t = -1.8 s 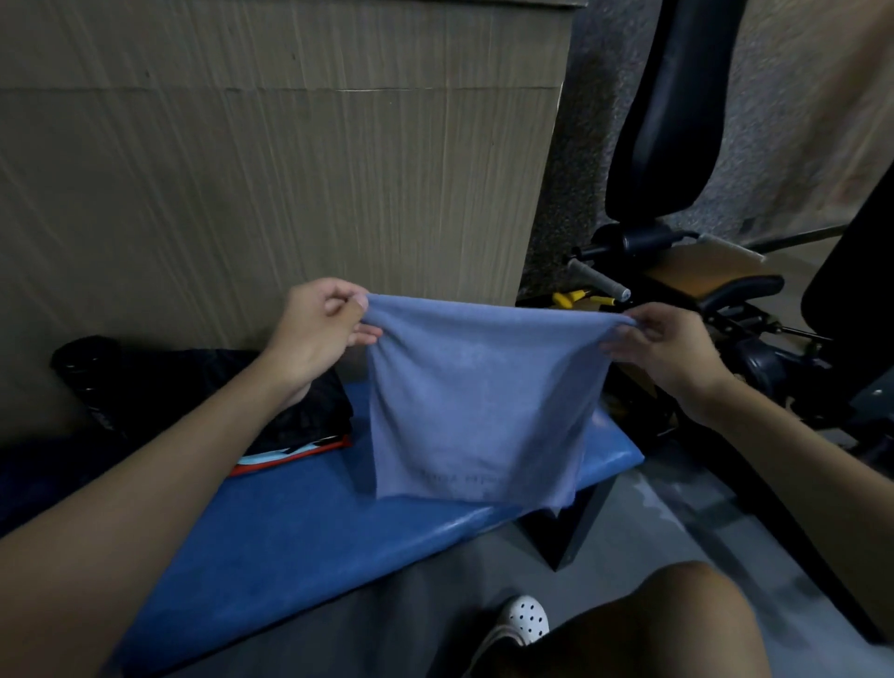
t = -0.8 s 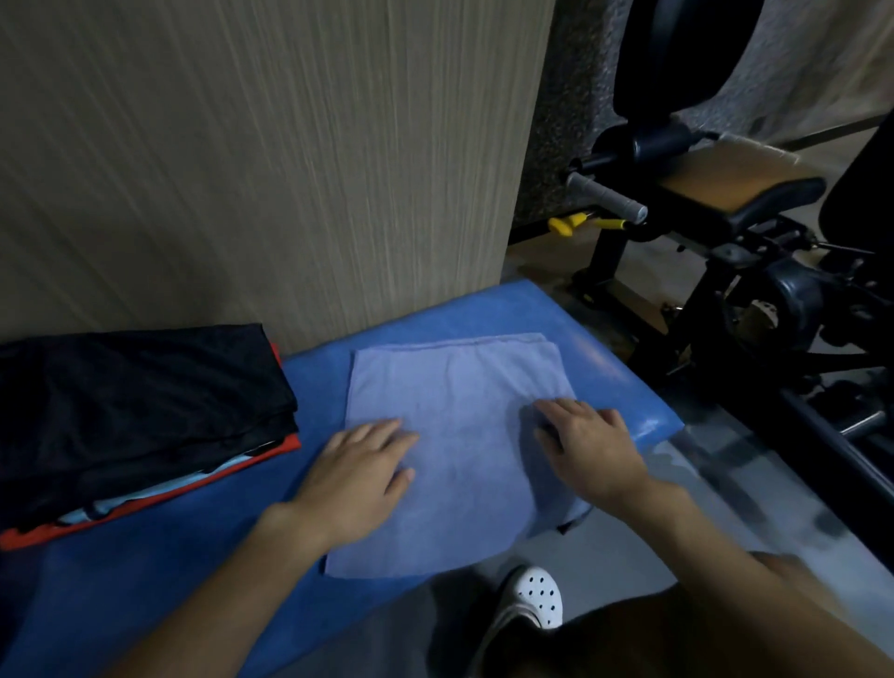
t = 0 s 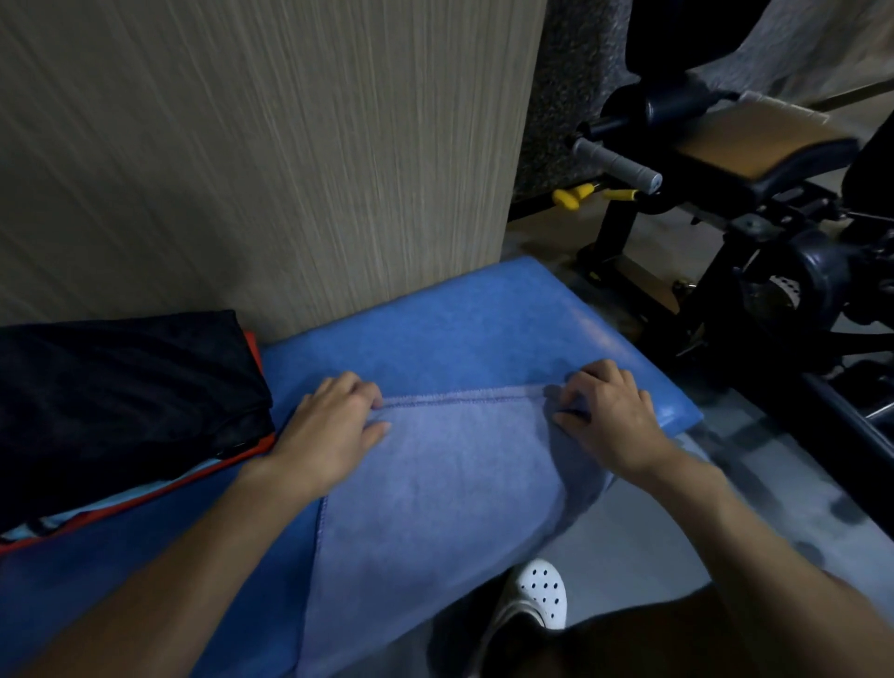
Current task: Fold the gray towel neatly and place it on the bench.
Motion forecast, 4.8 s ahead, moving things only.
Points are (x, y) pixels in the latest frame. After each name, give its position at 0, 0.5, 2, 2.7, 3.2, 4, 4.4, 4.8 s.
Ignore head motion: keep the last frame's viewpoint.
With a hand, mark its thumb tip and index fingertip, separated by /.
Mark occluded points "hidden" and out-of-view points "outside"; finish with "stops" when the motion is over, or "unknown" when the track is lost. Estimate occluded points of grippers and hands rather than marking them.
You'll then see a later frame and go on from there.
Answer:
gray-lavender towel: (440, 500) (444, 500) (610, 634) (495, 341) (460, 421) (467, 461) stops
left hand: (389, 420)/(379, 402) (385, 422)/(367, 409) (183, 382)/(141, 413) (217, 171)/(224, 160) (290, 513)/(298, 501) (314, 416)/(339, 403) (333, 429)/(341, 418) (425, 477)/(427, 424)
right hand: (552, 412)/(561, 400) (556, 417)/(574, 405) outside (761, 153)/(782, 153) (692, 444)/(684, 448) (591, 386)/(584, 388) (576, 389)/(584, 374) (511, 442)/(521, 410)

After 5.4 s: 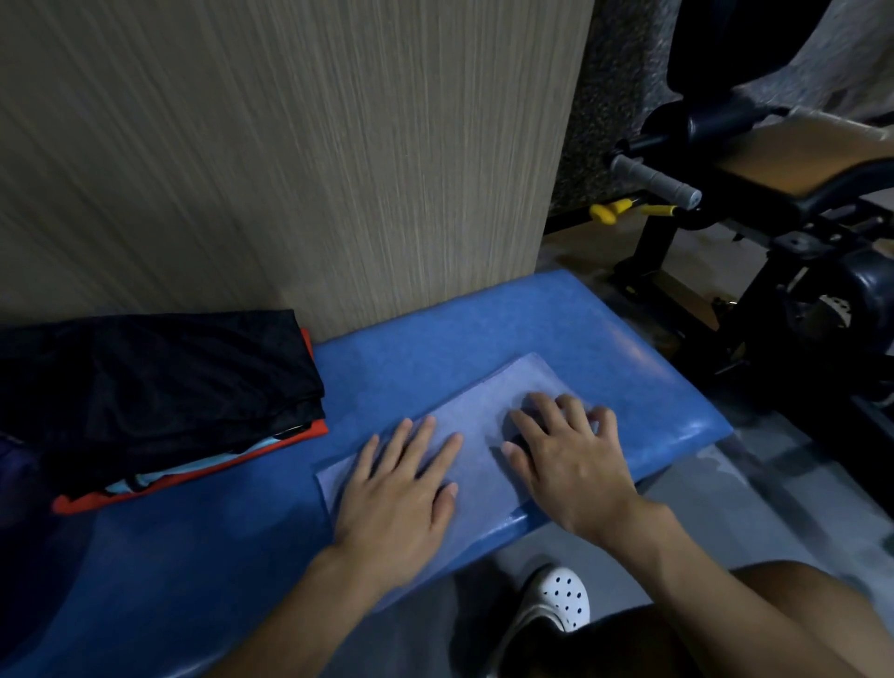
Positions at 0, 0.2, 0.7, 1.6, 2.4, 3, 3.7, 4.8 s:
gray-lavender towel: (475, 468) (468, 498) (463, 515) (462, 489) (469, 500) (471, 500) (467, 490) (483, 477)
left hand: (446, 490)/(446, 446) (447, 521)/(427, 491) (437, 474)/(418, 470) (399, 406)/(403, 411) (402, 433)/(408, 430) (424, 432)/(412, 388) (440, 438)/(431, 436) (467, 495)/(476, 434)
right hand: (511, 443)/(526, 432) (481, 454)/(491, 430) (467, 438)/(461, 416) (487, 400)/(495, 399) (526, 417)/(505, 414) (499, 428)/(508, 365) (493, 440)/(518, 437) (496, 493)/(494, 420)

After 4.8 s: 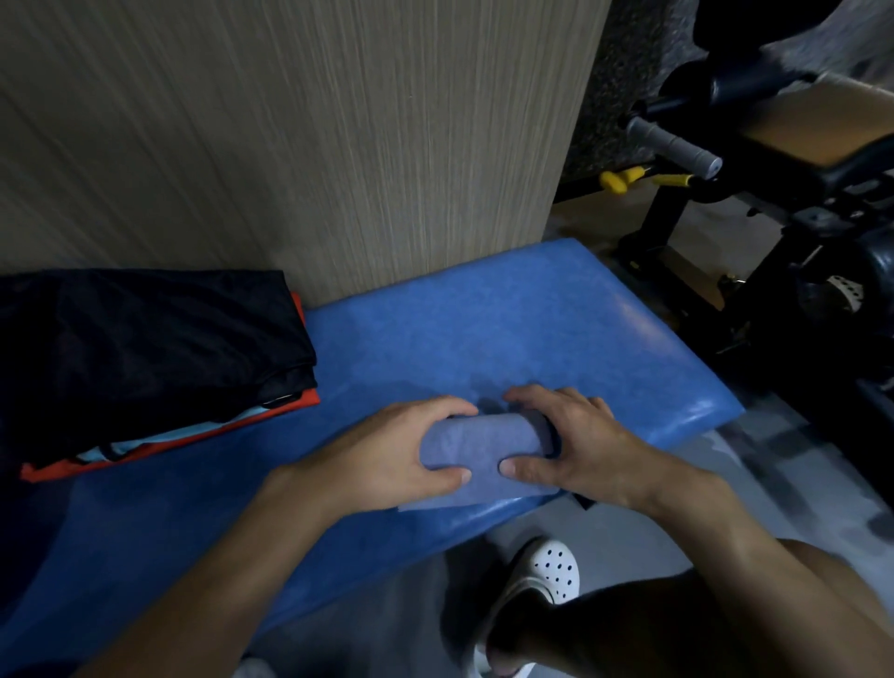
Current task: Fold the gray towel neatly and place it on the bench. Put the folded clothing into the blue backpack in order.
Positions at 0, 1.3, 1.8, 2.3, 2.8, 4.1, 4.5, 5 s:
gray-lavender towel: (485, 454) (84, 554) (92, 576) stops
navy blue duffel bag: (20, 538) (20, 538) (20, 538) outside outside (32, 350) (422, 280) (483, 353)
left hand: (467, 472)/(479, 409) (8, 602)/(24, 549) outside outside outside unknown
right hand: (498, 471)/(497, 395) (86, 569)/(87, 512) outside outside outside unknown

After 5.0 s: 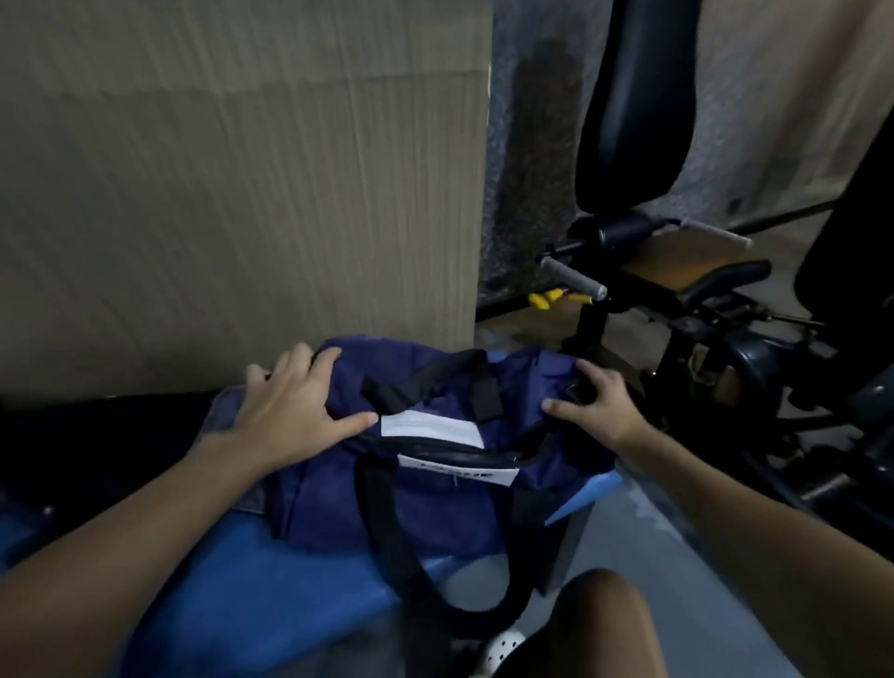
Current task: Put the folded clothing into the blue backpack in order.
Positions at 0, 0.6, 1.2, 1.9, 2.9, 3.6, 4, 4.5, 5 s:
navy blue duffel bag: (433, 447) (421, 469) (445, 465) stops
folded black garment: (119, 440) (119, 440) (119, 440) (119, 440) (128, 456) (99, 457) (48, 481) (55, 477) (53, 475)
left hand: (379, 414)/(334, 353) (320, 420)/(305, 394) (79, 479)/(90, 453) (119, 470)/(117, 435) (122, 477)/(113, 436) (103, 467)/(92, 429) (86, 453)/(50, 426) (68, 469)/(9, 426) (53, 449)/(16, 433)
right hand: (543, 407)/(575, 367) (497, 426)/(518, 380) (162, 485)/(172, 450) (232, 410)/(268, 390) (222, 406)/(230, 393) (138, 411)/(146, 396) (76, 408)/(60, 409) (59, 432)/(106, 411) (62, 426)/(105, 397)

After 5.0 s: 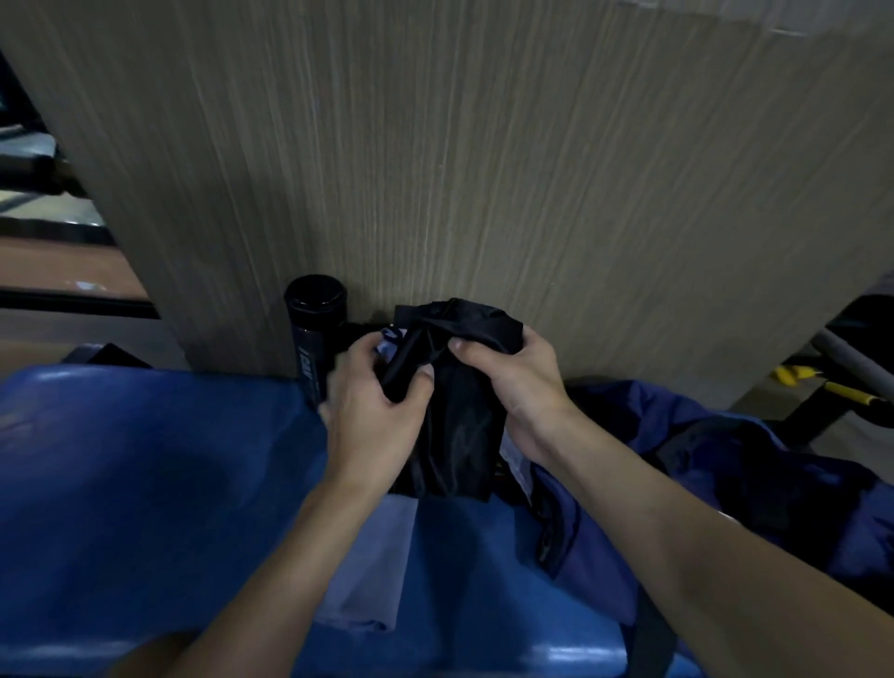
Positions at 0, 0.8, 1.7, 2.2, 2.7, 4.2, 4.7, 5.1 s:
navy blue duffel bag: (705, 510) (705, 510) (705, 510) (705, 510) (682, 533) (738, 544) (745, 545) (746, 543)
folded black garment: (450, 398) (644, 472) (827, 542) (876, 589) (883, 607) (684, 504) (682, 488) (661, 487)
left hand: (429, 365)/(390, 333) (641, 457)/(652, 395) (786, 522)/(824, 478) (868, 536)/outside (711, 539)/(709, 542) (783, 444)/(770, 397) (755, 451)/(790, 387) (728, 468)/(787, 385)
right hand: (448, 346)/(467, 329) (672, 451)/(662, 378) (802, 559)/(824, 469) (846, 550)/(844, 526) (882, 569)/outside (690, 484)/(710, 465) (658, 489)/(686, 454) (628, 500)/(658, 448)

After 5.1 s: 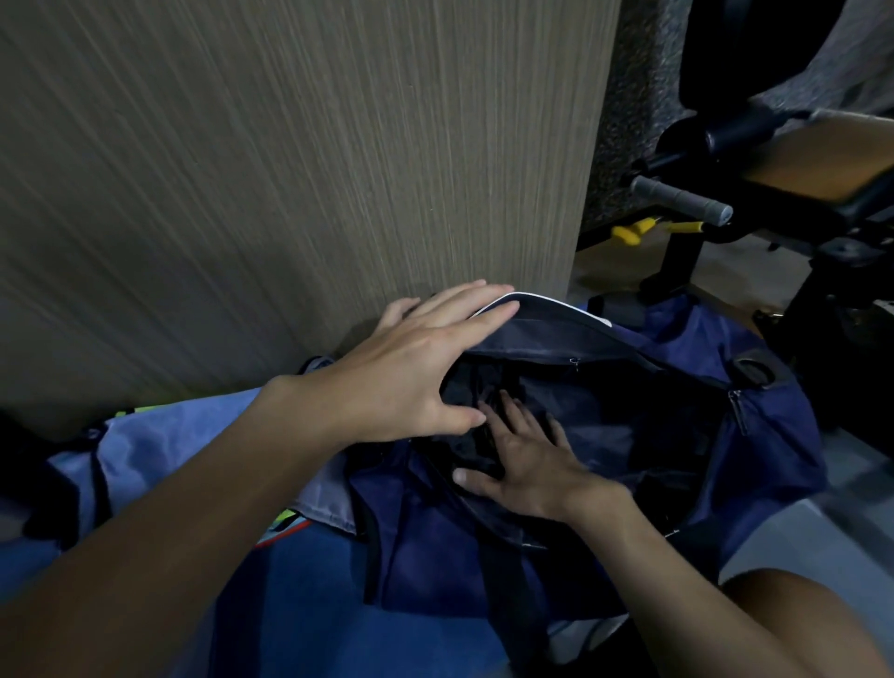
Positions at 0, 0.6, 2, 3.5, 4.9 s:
navy blue duffel bag: (580, 454) (578, 460) (530, 448) stops
folded black garment: (482, 440) (461, 432) hidden hidden hidden
folded light blue satin garment: (168, 445) (168, 445) (168, 445) (184, 470) (90, 509)
left hand: (487, 415)/(513, 294) (451, 426)/(505, 300) (193, 513)/(195, 474) (181, 509)/(175, 463) (141, 501)/(66, 455)
right hand: (451, 473)/(480, 394) (432, 473)/(467, 386) (236, 457)/(251, 428) (248, 415)/(274, 383) (133, 440)/(106, 432)

